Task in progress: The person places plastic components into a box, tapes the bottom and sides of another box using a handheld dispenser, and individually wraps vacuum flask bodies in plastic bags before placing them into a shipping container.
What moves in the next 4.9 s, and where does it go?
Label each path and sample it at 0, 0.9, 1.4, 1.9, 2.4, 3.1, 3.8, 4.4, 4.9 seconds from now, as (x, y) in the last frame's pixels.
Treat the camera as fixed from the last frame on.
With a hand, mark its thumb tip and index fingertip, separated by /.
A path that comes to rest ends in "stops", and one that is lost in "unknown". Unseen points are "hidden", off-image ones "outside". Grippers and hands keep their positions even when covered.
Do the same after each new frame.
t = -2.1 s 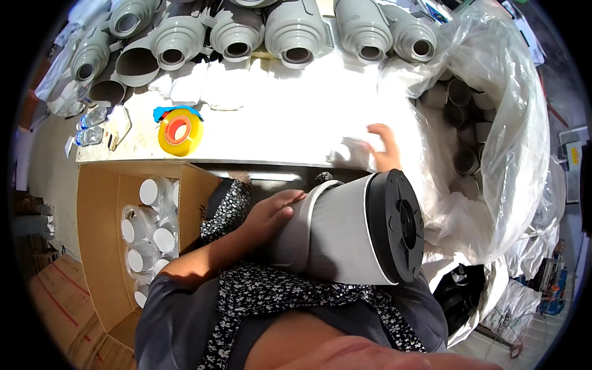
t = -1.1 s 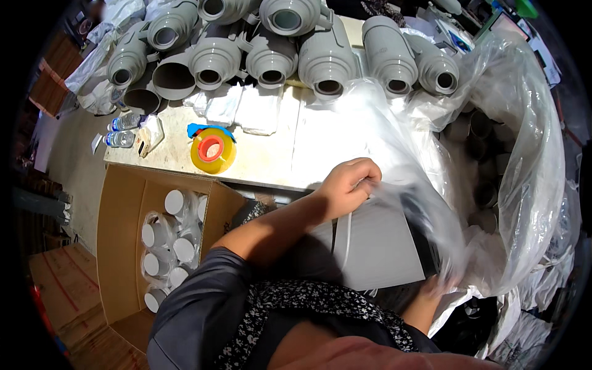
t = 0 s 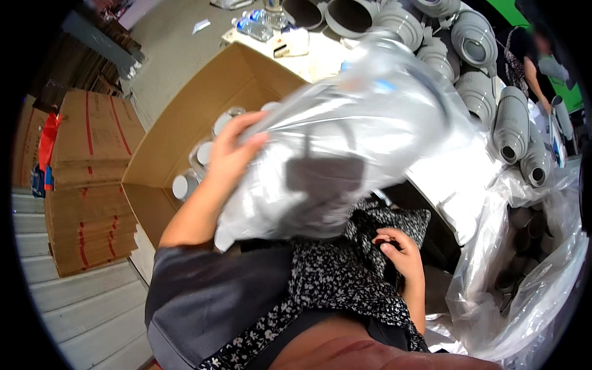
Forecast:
grey vacuum flask with black base: (333, 148) (218, 119) (231, 111) (236, 99) (236, 99) (236, 99) (207, 96) (239, 93) (248, 102)
clear plastic bag: (335, 143) (216, 122) (231, 116) (237, 106) (237, 106) (237, 106) (209, 99) (243, 98) (251, 104)
cardboard box filled with flasks: (208, 153) (208, 153) (208, 153) (237, 149) (225, 155) (185, 142) (219, 160) (237, 177) (239, 182)
left hand: (267, 139)/(265, 117) (206, 98)/(203, 93) (277, 103)/(277, 104) (301, 188)/(298, 170) (274, 192)/(265, 192) (219, 192)/(215, 182) (130, 202)/(120, 196) (125, 212)/(118, 208) (125, 214)/(118, 208)
right hand: (380, 247)/(379, 232) (370, 224)/(370, 216) (365, 235)/(365, 226) (392, 144)/(392, 138) (378, 139)/(378, 128) (380, 135)/(382, 126) (182, 110)/(178, 103) (217, 80)/(220, 76) (230, 95)/(231, 88)

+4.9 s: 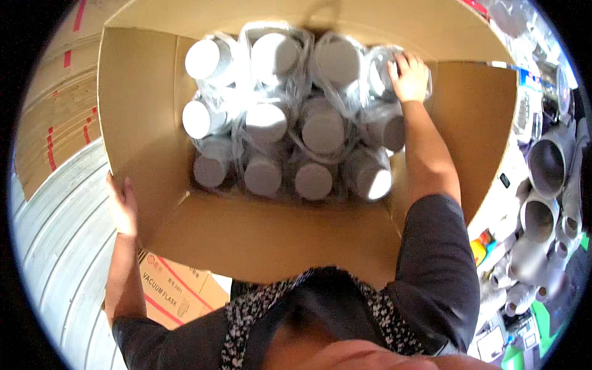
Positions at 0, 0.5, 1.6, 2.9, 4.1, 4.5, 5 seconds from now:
grey vacuum flask with black base: (388, 74) (402, 81) hidden hidden hidden hidden hidden
clear plastic bag: (386, 77) (397, 84) hidden hidden hidden hidden hidden
cardboard box filled with flasks: (296, 134) (284, 138) (336, 121) (339, 150) (317, 125) (327, 123) (305, 112)
blue and orange tape dispenser with yellow tape: hidden hidden hidden (478, 254) (293, 132) (295, 132) (402, 150)
left hand: (126, 183)/(113, 169) (136, 178)/(123, 159) outside (461, 244)/(468, 245) (274, 131)/(278, 109) (275, 132)/(277, 111) (400, 148)/(379, 134)
right hand: (389, 66)/(396, 56) (455, 186)/(465, 182) (344, 154)/(360, 135) (367, 145)/(377, 131) (374, 155)/(392, 138) (322, 118)/(308, 123) (401, 134)/(403, 137)

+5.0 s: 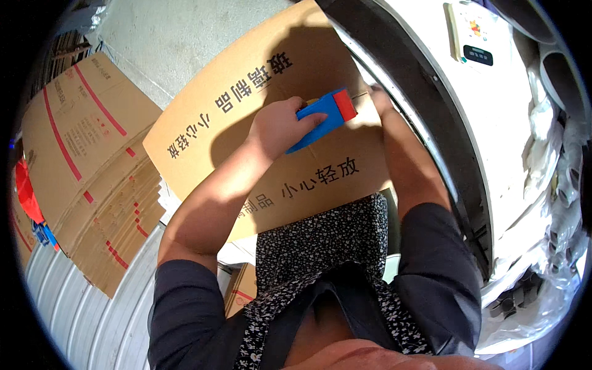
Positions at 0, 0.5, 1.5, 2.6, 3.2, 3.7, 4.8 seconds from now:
cardboard box filled with flasks: (268, 129) (281, 137) (271, 141) (138, 21) stops
blue and orange tape dispenser with yellow tape: (321, 118) (280, 152) hidden (257, 276) (276, 337) (286, 353) outside
left hand: (322, 117)/(302, 116) (268, 157)/(268, 144) (240, 240)/(253, 230) (246, 283)/(259, 273) (274, 342)/(273, 334) (290, 359)/(287, 351) outside
right hand: (366, 85)/(374, 85) (381, 67)/(383, 71) (296, 150)/(286, 130) (267, 240)/(266, 226) (242, 306)/(243, 301) (244, 345)/(240, 341) (257, 365)/(254, 367)

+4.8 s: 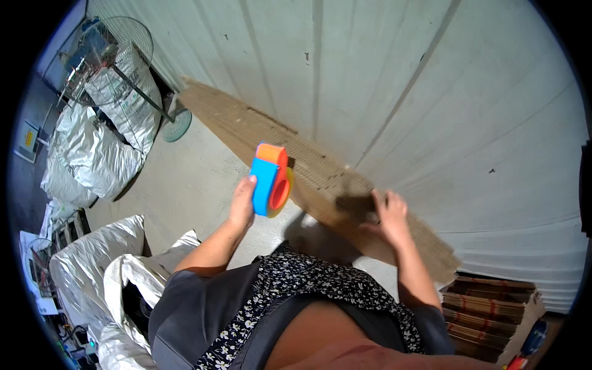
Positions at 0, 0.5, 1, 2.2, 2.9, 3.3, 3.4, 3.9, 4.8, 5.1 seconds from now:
blue and orange tape dispenser with yellow tape: (271, 180) (278, 224) (276, 161) (309, 268) (270, 341) (274, 309) (278, 311) (332, 326) outside outside
empty cardboard box with red stripes: (310, 192) (310, 192) (328, 174) (289, 355) outside outside outside outside (304, 359) outside
left hand: (248, 180)/(256, 183) (260, 227)/(264, 221) (256, 158)/(264, 158) (283, 258)/(304, 266) (267, 346)/(280, 342) (265, 310)/(284, 307) (268, 311)/(287, 307) (330, 330)/(343, 318) outside/(350, 367) outside
right hand: (365, 222)/(375, 192) (370, 249)/(372, 223) (375, 192)/(379, 171) (240, 352)/(245, 353) outside outside outside outside (247, 353)/(253, 351) (231, 369)/(243, 366)

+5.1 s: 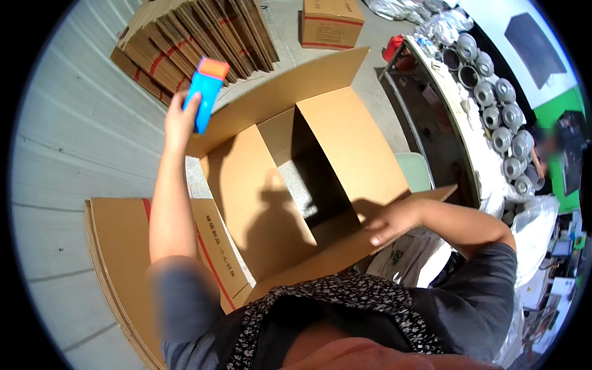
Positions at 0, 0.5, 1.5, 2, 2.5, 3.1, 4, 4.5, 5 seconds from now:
blue and orange tape dispenser with yellow tape: (205, 94) (252, 170) (284, 178) (302, 171) (367, 141) (333, 163) (193, 271) (239, 143) (185, 345)
empty cardboard box with red stripes: (301, 180) (308, 173) (321, 164) (327, 160) (302, 168) (302, 190) (291, 185) (338, 50) (338, 50)
left hand: (197, 96)/(191, 97) (249, 169)/(247, 168) (282, 172)/(277, 175) (292, 170)/(288, 170) (361, 136)/(349, 140) (330, 159)/(322, 161) (212, 258)/(208, 253) (237, 149)/(218, 138) (186, 356)/(187, 349)
right hand: (376, 246)/(367, 230) (313, 174)/(308, 157) (396, 122)/(388, 128) (320, 150)/(315, 159) (367, 148)/(366, 152) (374, 131)/(378, 140) (402, 138)/(399, 143) (446, 102)/(442, 98) (210, 278)/(204, 272)

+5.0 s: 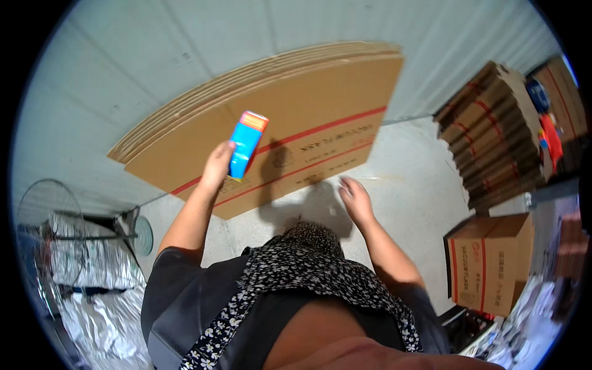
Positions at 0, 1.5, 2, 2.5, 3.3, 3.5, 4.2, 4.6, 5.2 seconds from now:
blue and orange tape dispenser with yellow tape: (246, 145) (398, 204) (377, 249) (395, 202) (460, 221) (423, 243) (399, 264) (409, 305) (408, 311)
empty cardboard box with red stripes: (273, 139) (417, 275) (413, 294) (410, 258) (413, 285) (401, 271) (403, 274) (384, 252) (370, 248)
left hand: (232, 145)/(237, 145) (393, 208)/(399, 185) (384, 242)/(380, 235) (399, 199)/(397, 190) (468, 214)/(461, 209) (432, 238)/(425, 236) (402, 263)/(402, 255) (412, 307)/(409, 296) (411, 315)/(407, 305)
right hand: (340, 191)/(343, 182) (447, 330)/(454, 327) (427, 336)/(446, 330) (384, 288)/(401, 281) (358, 334)/(383, 328) (394, 295)/(413, 292) (407, 281)/(400, 277) (387, 310)/(378, 311) (402, 330)/(393, 327)

